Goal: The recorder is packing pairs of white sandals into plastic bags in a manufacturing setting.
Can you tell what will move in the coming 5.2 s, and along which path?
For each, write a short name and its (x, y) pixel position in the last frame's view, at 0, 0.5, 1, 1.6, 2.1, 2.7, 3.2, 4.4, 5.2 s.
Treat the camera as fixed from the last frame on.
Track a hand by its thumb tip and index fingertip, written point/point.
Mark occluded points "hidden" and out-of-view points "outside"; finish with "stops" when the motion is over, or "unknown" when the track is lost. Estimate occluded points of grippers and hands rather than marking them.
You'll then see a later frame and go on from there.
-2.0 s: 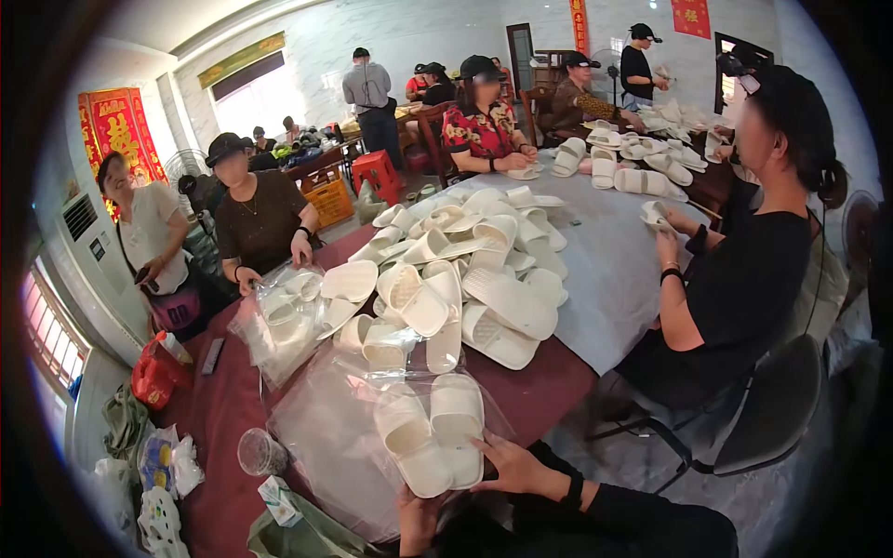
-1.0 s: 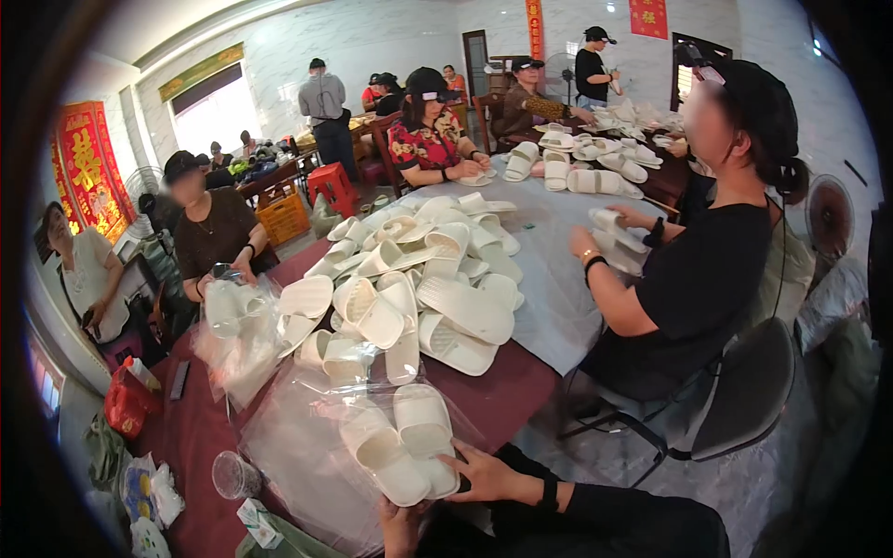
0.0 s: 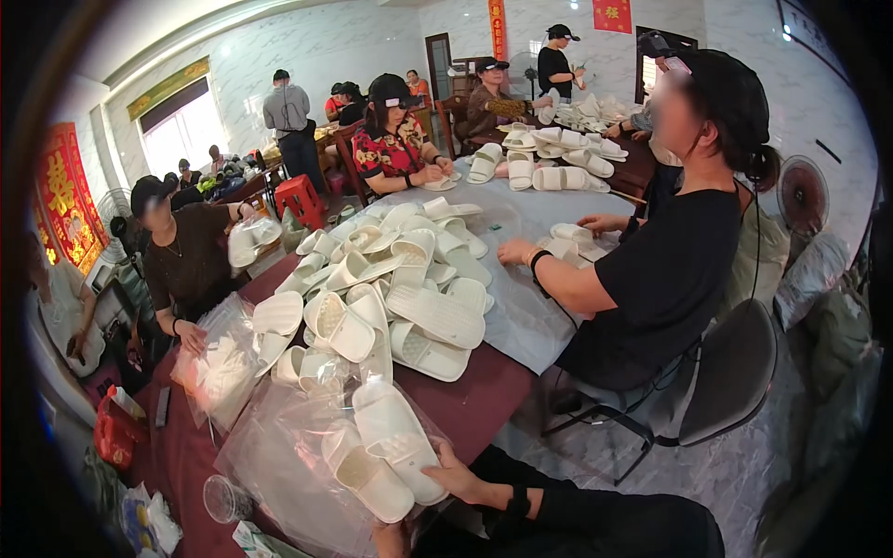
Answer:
pair of white sandals: (385, 451) (380, 453) (380, 447) (379, 444) (376, 445) (375, 435) (373, 425) (363, 461) (345, 446)
clear plastic bag: (366, 435) (363, 435) (365, 439) (367, 439) (367, 440) (372, 437) (368, 438) (365, 469) (360, 440)
left hand: (412, 517)/(408, 517) (407, 515)/(410, 513) (414, 519)/(414, 509) (402, 510)/(411, 511) (406, 513)/(409, 509) (395, 506)/(408, 503) (395, 504)/(410, 504) (406, 514)/(414, 504) outside
right hand: (422, 464)/(421, 436) (420, 468)/(415, 440) (421, 458)/(418, 448) (421, 485)/(415, 450) (412, 493)/(407, 464) (400, 503)/(381, 481) (399, 477)/(387, 455) (414, 503)/(392, 457) (437, 453)/(424, 437)

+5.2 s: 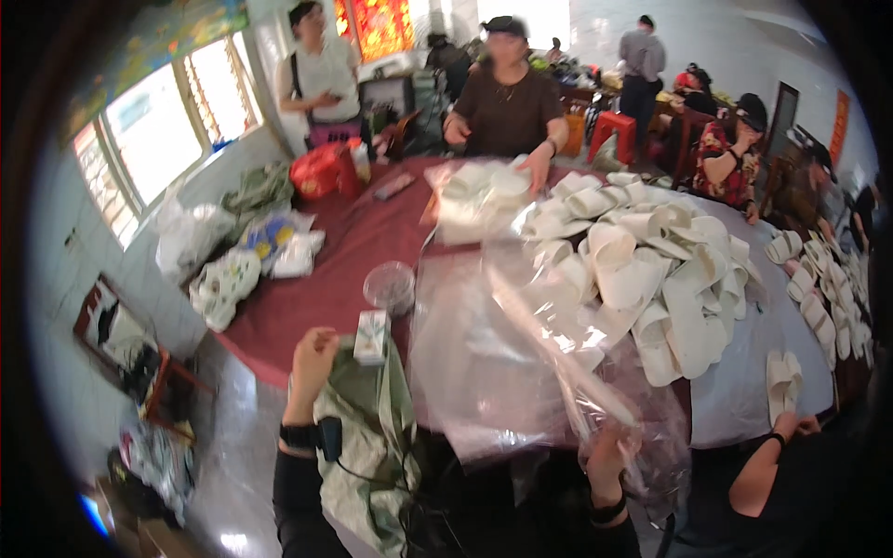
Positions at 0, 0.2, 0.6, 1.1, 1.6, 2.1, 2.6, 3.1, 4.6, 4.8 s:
pair of white sandals: (565, 349) (537, 341) (434, 383) (374, 440) (366, 436) (360, 440) (360, 440) (360, 440) hidden hidden
clear plastic bag: (579, 356) (554, 330) (460, 357) (376, 431) (369, 434) (363, 437) (363, 437) (363, 437) hidden hidden
green woven sack: (366, 446) (351, 427) (347, 440) (340, 436) (342, 428) (343, 427) (350, 414) stops
clear plastic bag: hidden hidden hidden (497, 345) (497, 345) (497, 345) (497, 345) (498, 341) (515, 405) (505, 399)
left hand: (335, 339)/(333, 331) (344, 382)/(304, 364) (329, 419)/(319, 410) (264, 389)/(270, 390) (264, 384)/(268, 388) (280, 378)/(271, 379) (392, 437)/(389, 446) (372, 500)/(367, 513) (401, 448)/(401, 457) (450, 465)/(452, 468)
right hand: (607, 419)/(611, 400) (606, 411)/(601, 391) (521, 421)/(508, 413) (410, 441)/(408, 426) (387, 463)/(380, 442) (396, 467)/(394, 455) (477, 433)/(477, 408) (487, 437)/(490, 412) (502, 395)/(524, 367) (493, 394)/(510, 365)

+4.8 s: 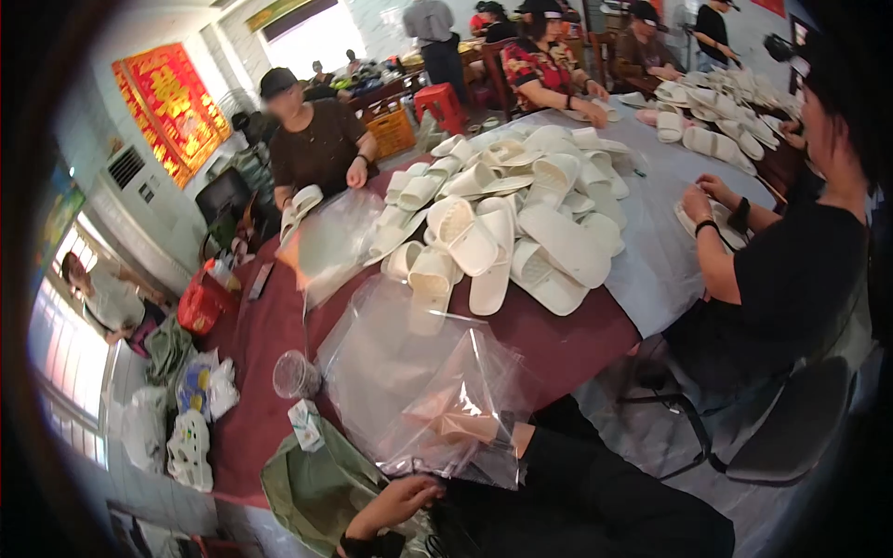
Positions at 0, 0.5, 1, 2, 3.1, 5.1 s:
clear plastic bag: (453, 405) (477, 396) (459, 412) (430, 367) stops
left hand: (433, 490)/(440, 490) (449, 453)/(452, 431) (492, 488)/(509, 467) (417, 382)/(404, 356) (430, 409)/(413, 383) (434, 407)/(402, 373)
right hand: (431, 411)/(432, 377) (454, 426)/(443, 400) (426, 449)/(407, 423) unknown

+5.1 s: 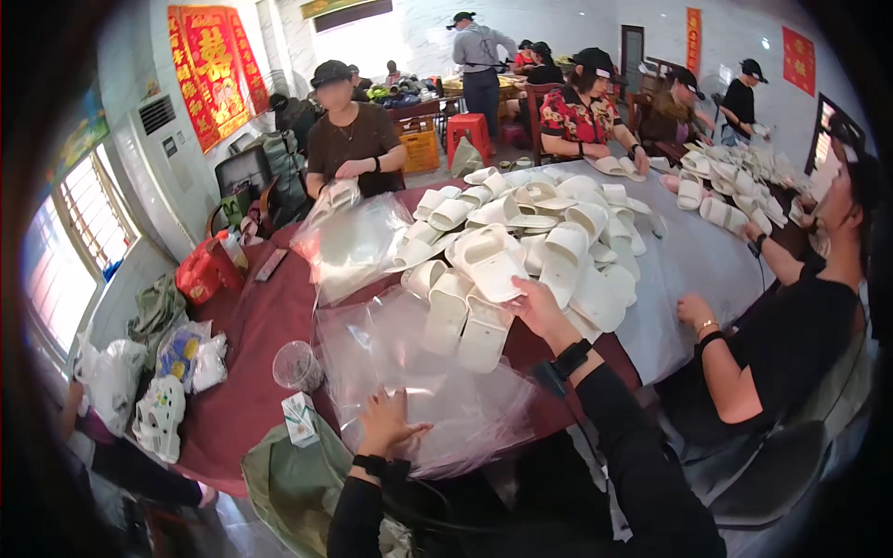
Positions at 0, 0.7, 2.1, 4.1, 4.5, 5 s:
pair of white sandals: (488, 286) (471, 242) (395, 386) (466, 380) stops
left hand: (429, 427)/(401, 388) (434, 429)/(403, 389) (420, 432)/(399, 398) (420, 464)/(410, 439) stops
right hand: (510, 281)/(502, 279) (542, 274)/(515, 262) (428, 442)/(430, 406) (460, 421)/(465, 410) (461, 388)/(455, 375) (447, 378)/(442, 375)

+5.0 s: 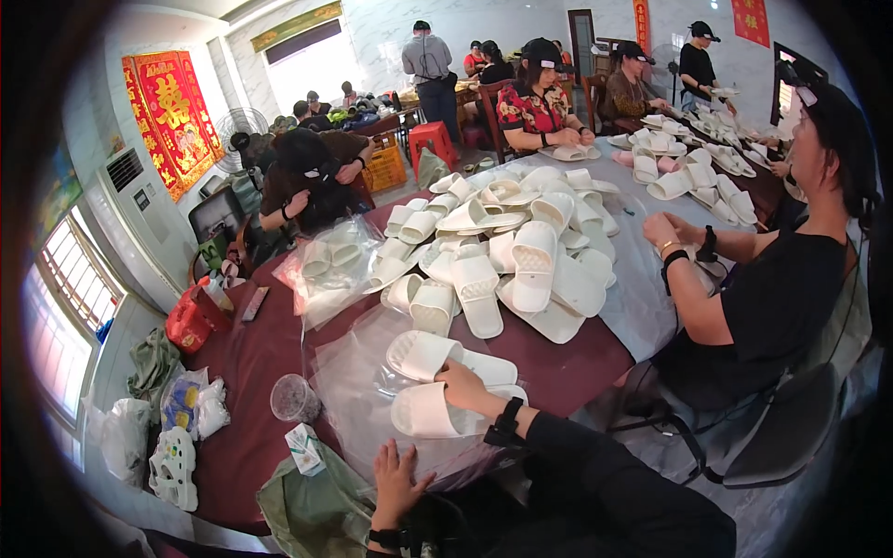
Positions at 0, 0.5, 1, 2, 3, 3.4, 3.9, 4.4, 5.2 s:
clear plastic bag: (398, 391) (398, 391) (422, 391) (429, 391) (431, 387) (445, 386) (460, 385) (459, 382) (391, 398)
pair of white sandals: (452, 386) (476, 434) (501, 482) (502, 489) (508, 460) (511, 441) (503, 424) (484, 411) (474, 403)
left hand: (434, 477)/(411, 449) (429, 475)/(419, 448) (413, 446)/(406, 447) (437, 449)/(414, 443) (417, 440)/(413, 424) (447, 442)/(437, 416) (470, 448)/(466, 418) (480, 451)/(479, 419) (465, 453)/(462, 416)
right hand: (438, 387)/(433, 385) (491, 421)/(482, 413) (517, 472)/(505, 459) (512, 482)/(503, 471) (507, 469)/(501, 456) (506, 458)/(496, 444) (493, 446)/(490, 428) (487, 438)/(485, 418) (476, 415)/(483, 396)

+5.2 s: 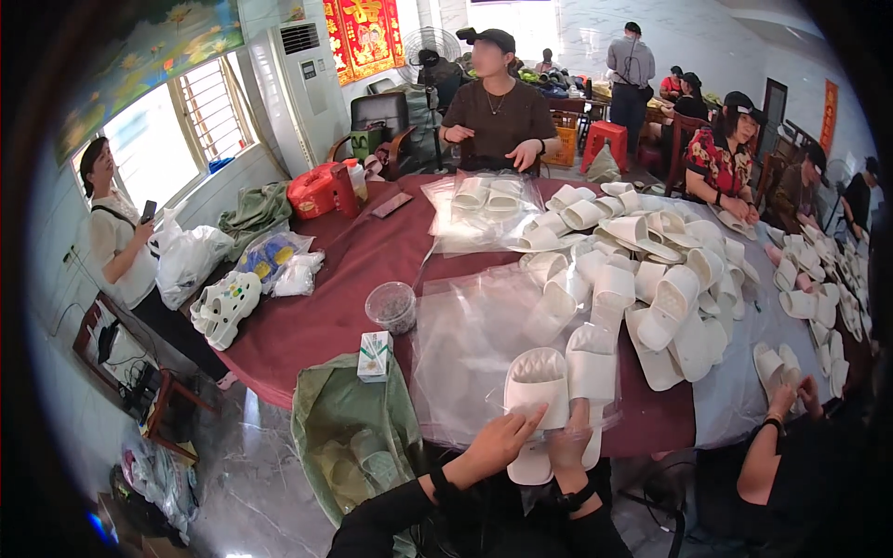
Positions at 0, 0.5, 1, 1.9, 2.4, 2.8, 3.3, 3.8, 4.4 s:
clear plastic bag: (537, 356) (546, 357) (542, 372) (536, 370) (538, 367) (527, 371) (525, 369) (536, 358) (560, 420)
pair of white sandals: (558, 398) (560, 398) (536, 405) (537, 402) (539, 391) (536, 401) (538, 401) (539, 376) (559, 434)
left hand: (520, 437)/(543, 403) (526, 442)/(547, 418) (504, 424)/(477, 385) (484, 419)/(472, 388) (490, 425)/(479, 389) (483, 405)/(479, 397) (489, 405)/(498, 407) (463, 362)/(480, 365) (445, 412)/(449, 425)
right hand: (553, 409)/(569, 396) (560, 416)/(573, 403) (543, 413)/(551, 404) (539, 407)/(550, 397) (536, 401)/(553, 389) (553, 429)/(563, 406) (602, 406)/(623, 385) (638, 351)/(630, 359) (699, 367)/(694, 383)

